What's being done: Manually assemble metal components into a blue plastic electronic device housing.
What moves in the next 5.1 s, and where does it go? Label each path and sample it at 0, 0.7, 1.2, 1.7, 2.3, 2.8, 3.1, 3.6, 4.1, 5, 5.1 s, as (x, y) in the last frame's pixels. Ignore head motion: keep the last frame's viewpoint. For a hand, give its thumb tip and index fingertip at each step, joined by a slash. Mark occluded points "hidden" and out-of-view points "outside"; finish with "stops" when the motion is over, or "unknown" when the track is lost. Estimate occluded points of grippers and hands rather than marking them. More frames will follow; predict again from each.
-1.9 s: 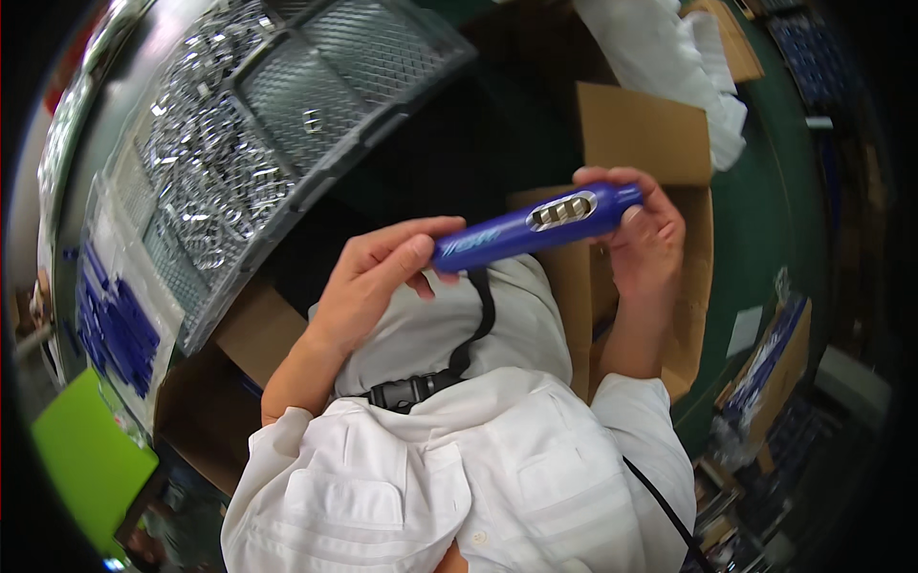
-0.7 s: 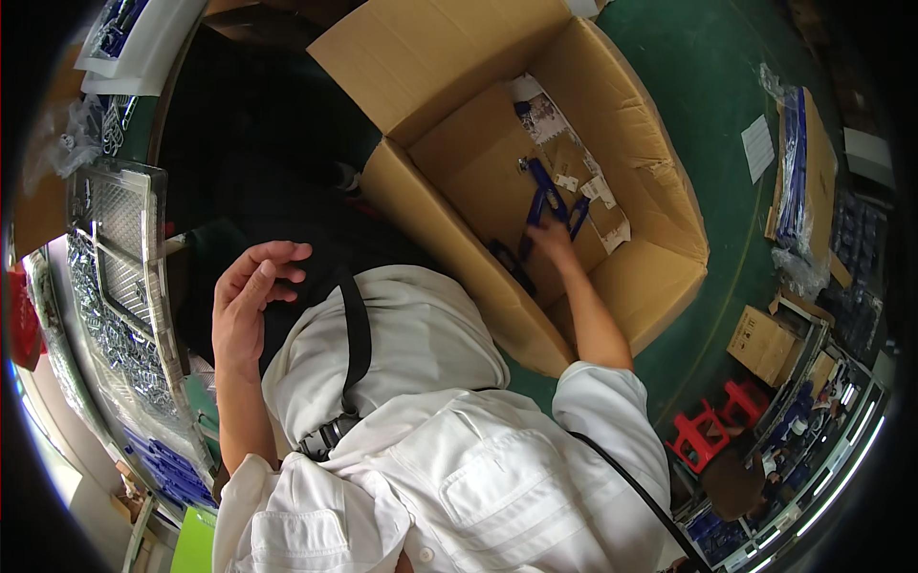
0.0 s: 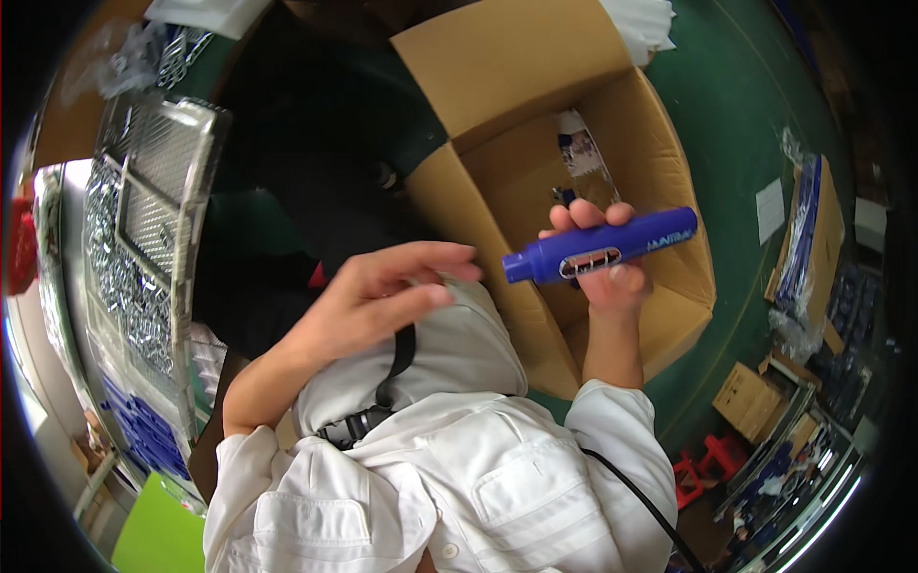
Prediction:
blue plastic housing: (602, 245) (592, 218) (572, 238) (550, 246) stops
blue plastic housing: (529, 287) (529, 287) (529, 287) (526, 288) (589, 229) (488, 248) (446, 261) (466, 279) (396, 257) (568, 232) (562, 269)
left hand: (446, 293)/(467, 253) (430, 288)/(450, 260) (334, 244)/(348, 232) (346, 234)/(359, 222) (368, 233)/(385, 220) (431, 282)/(451, 252) (420, 290)/(433, 267) (410, 298)/(411, 276) (374, 311)/(366, 291) (344, 279)/(344, 248) (340, 276)/(341, 246)
right hand: (624, 285)/(613, 207) (621, 232)/(622, 178) (572, 252)/(576, 242) (533, 285)/(536, 284) (584, 229)/(574, 220) (580, 232)/(546, 194) (528, 237)/(473, 216) (476, 255)/(452, 244) (561, 230)/(471, 196) (591, 197)/(586, 198) (555, 233)/(560, 232)

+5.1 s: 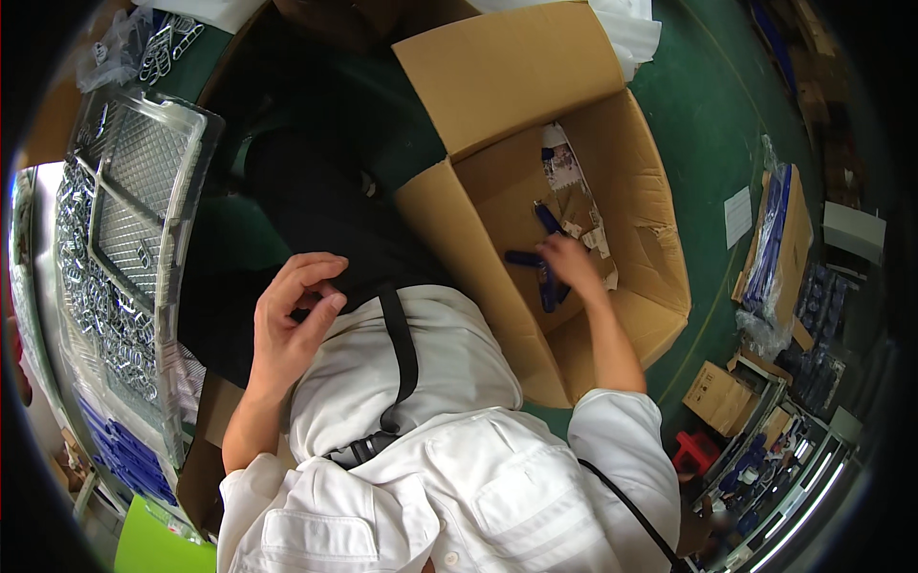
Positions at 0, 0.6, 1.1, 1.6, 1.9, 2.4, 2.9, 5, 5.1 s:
blue plastic housing: (565, 285) (565, 285) (565, 285) (565, 285) hidden hidden hidden (611, 255) (616, 252)
blue plastic housing: (526, 259) (526, 259) (526, 259) (526, 259) hidden hidden hidden (575, 266) (581, 264)
blue plastic housing: (548, 282) (525, 286) (525, 286) (525, 286) hidden hidden hidden (581, 307) (586, 305)
blue plastic housing: hidden hidden (558, 156) (616, 182) (528, 254) (462, 262) (469, 261) (549, 251) (555, 251)
large open cardboard box: (545, 215) (545, 215) (545, 215) (545, 215) (545, 215) (545, 215) (545, 215) (608, 236) (610, 235)
left hand: (341, 300)/(342, 269) (346, 283)/(350, 260) (336, 283)/(340, 264) (401, 262)/(417, 230) (519, 294)/(538, 229) (447, 271)/(476, 251) (454, 260)/(484, 235) (496, 239)/(485, 220) (503, 247)/(490, 225)
right hand: (538, 245)/(542, 245) (562, 159)/(563, 160) (575, 160)/(579, 162) (607, 210)/(591, 213) (517, 268)/(505, 306) (502, 274)/(450, 303) (508, 281)/(463, 305) (611, 321)/(591, 320) (616, 320)/(596, 320)

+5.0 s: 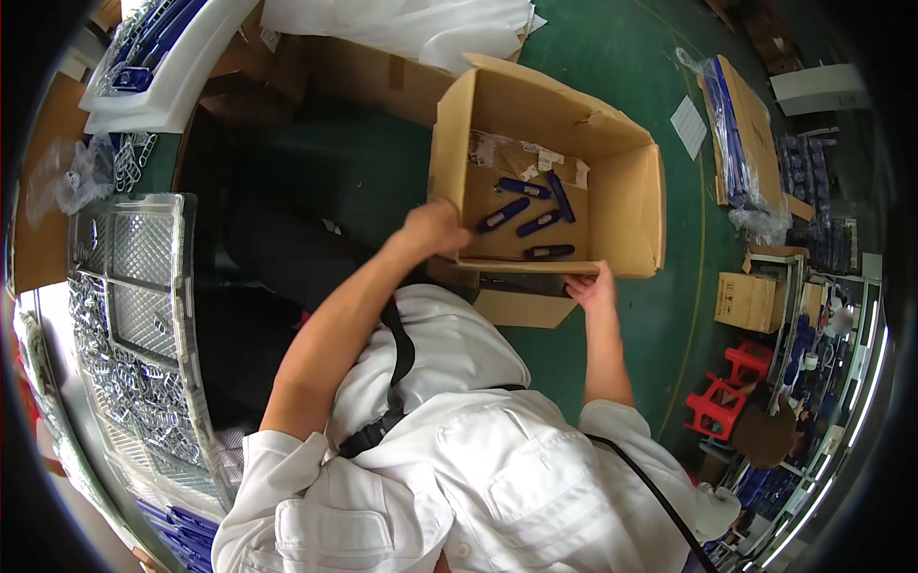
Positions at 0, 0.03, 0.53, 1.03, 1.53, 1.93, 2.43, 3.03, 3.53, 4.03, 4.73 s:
blue plastic housing: (559, 196) (563, 192) (560, 181) (561, 152) (567, 80) (567, 102) (597, 110) hidden hidden hidden hidden
blue plastic housing: (538, 223) (541, 219) (549, 215) (569, 194) (574, 120) (560, 141) hidden hidden hidden hidden hidden
blue plastic housing: (549, 251) (553, 247) (555, 236) (579, 209) (595, 132) (574, 152) (594, 153) hidden hidden hidden hidden
blue plastic housing: (502, 216) (507, 214) (537, 214) (559, 201) (565, 133) (544, 166) (585, 144) hidden hidden hidden hidden
large open cardboard box: (545, 179) (547, 178) (534, 180) (536, 175) (534, 131) (549, 135) (615, 110) (628, 67) (586, 66) (563, 70) (563, 70)
cardboard box of metal parts with foam sheet: (516, 298) (516, 298) (516, 298) (516, 298) (516, 298) (516, 298) (516, 298) (516, 298) (516, 298) (518, 199) (530, 219)
left hand: (447, 222)/(434, 212) (455, 226)/(439, 214) (480, 240)/(443, 224) (502, 212)/(451, 204) (471, 215)/(466, 203) (483, 215)/(475, 203) (437, 196)/(437, 159) (222, 341)/(217, 323) (235, 369)/(230, 352) stops
right hand: (589, 256)/(573, 264) (593, 252)/(578, 262) (518, 265)/(511, 258) (551, 288)/(552, 277) (513, 259)/(519, 253) (521, 264)/(528, 255) (611, 227)/(605, 217) (647, 136)/(640, 134) (604, 117)/(601, 123) (564, 139)/(563, 145) (479, 231)/(483, 232)

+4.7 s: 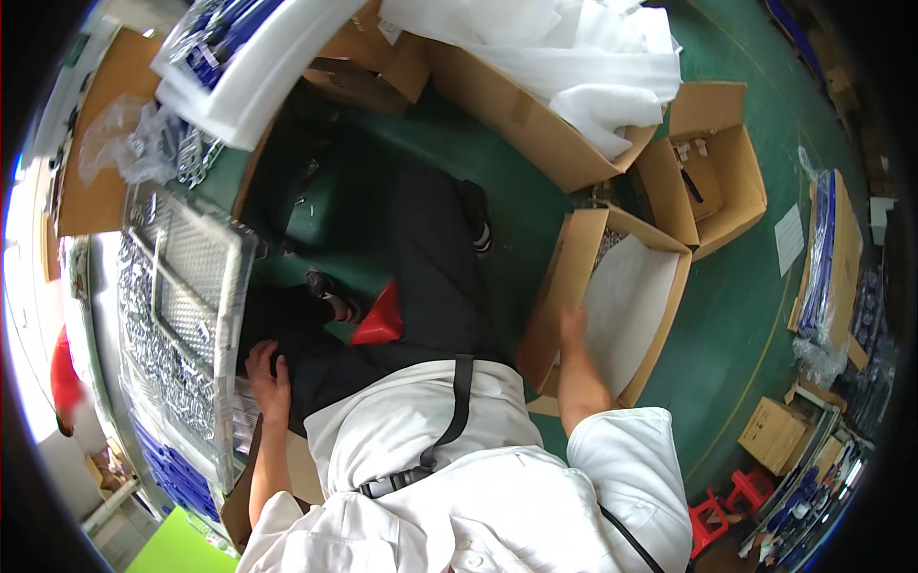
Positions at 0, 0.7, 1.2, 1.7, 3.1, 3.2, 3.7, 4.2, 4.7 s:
chrome oval insert: hidden hidden hidden hidden hidden hidden hidden (185, 328) (167, 345)
left hand: (279, 360)/(273, 345) (332, 379)/(337, 372) (300, 469)/(287, 464) (316, 480)/(325, 472) (333, 486)/(336, 481) (328, 475)/(333, 473) (331, 449)/(322, 447) (327, 446)/(327, 453) (312, 522)/(313, 511)
right hand: (562, 304)/(565, 305) (433, 231)/(426, 219) (372, 262)/(360, 261) (346, 264)/(334, 263) (335, 320)/(330, 308) (303, 374)/(308, 361) (197, 356)/(190, 341) (182, 332)/(181, 320) (160, 334)/(159, 324)

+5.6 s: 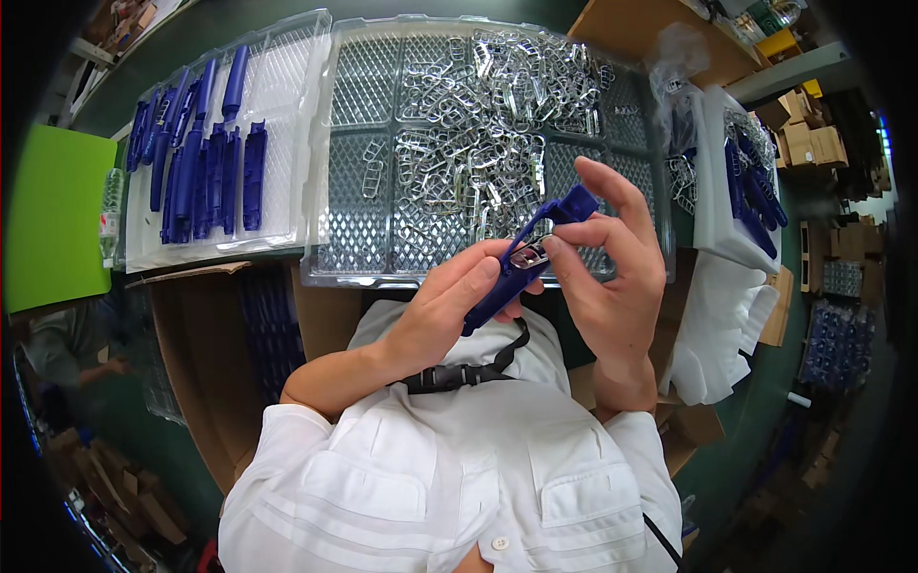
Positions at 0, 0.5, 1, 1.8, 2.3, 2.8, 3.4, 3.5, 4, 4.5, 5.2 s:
blue plastic housing: (528, 258) (521, 258) (524, 252) (537, 259) (469, 53) outside stops
chrome oval insert: (529, 256) (523, 254) (517, 257) (546, 261) (481, 54) outside outside outside hidden hidden hidden
blue plastic housing: hidden hidden hidden hidden hidden hidden hidden hidden hidden (310, 360) (533, 247)
chrome oval insert: hidden hidden hidden hidden hidden hidden (518, 156) (522, 163) (534, 183) (550, 213) (569, 255)
left hand: (491, 256)/(527, 250) (480, 260)/(515, 248) (510, 276)/(516, 258) (491, 281)/(506, 222) (447, 69)/(441, 31) (217, 61)/(203, 41) (319, 347)/(309, 341) (322, 342)/(313, 335) (286, 342)/(279, 342) (290, 363)/(335, 315) (525, 284)/(543, 240)
right hand: (557, 247)/(565, 235) (549, 242)/(557, 236) (529, 248)/(541, 214) (558, 248)/(581, 210) (551, 236)/(557, 210) (543, 224)/(552, 197) (518, 176)/(519, 168) (514, 174)/(515, 165) (541, 152)/(541, 145) (568, 201)/(563, 185) (592, 250)/(599, 224)

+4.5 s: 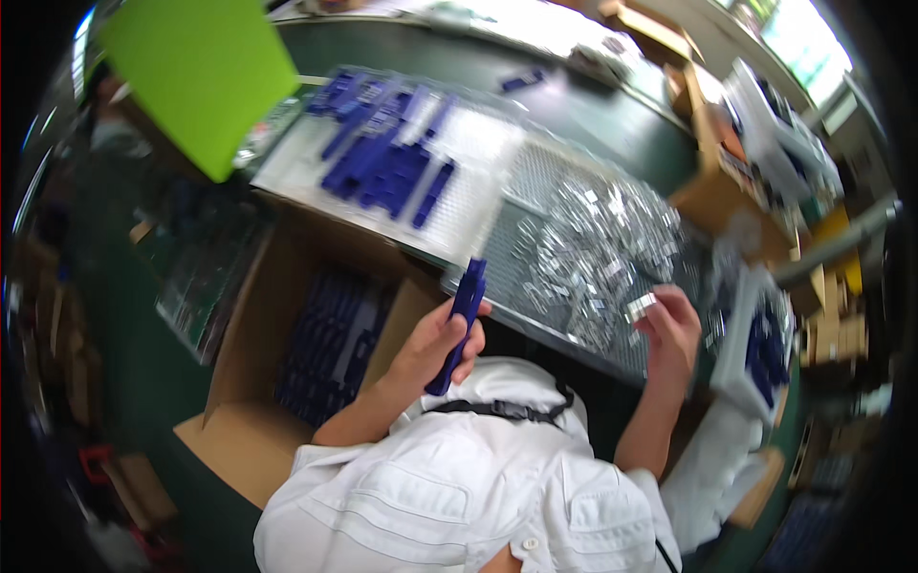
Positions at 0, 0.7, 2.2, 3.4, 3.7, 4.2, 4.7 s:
blue plastic housing: (458, 327) (621, 327) (625, 316) (623, 331) (618, 332) (625, 327) (627, 345)
chrome oval insert: (640, 307) (643, 334) (625, 320) (621, 331) (617, 333) (626, 338) (636, 344)
left hand: (456, 315)/(486, 309) (611, 345)/(626, 327) (607, 337)/(620, 323) (609, 344)/(611, 342) (604, 342)/(606, 340) (605, 331)/(610, 321) (600, 360)/(620, 321)
right hand: (653, 301)/(652, 292) (656, 337)/(666, 320) (638, 320)/(647, 310) (628, 333)/(647, 314) (622, 336)/(638, 316) (631, 321)/(649, 305) (640, 346)/(666, 340)

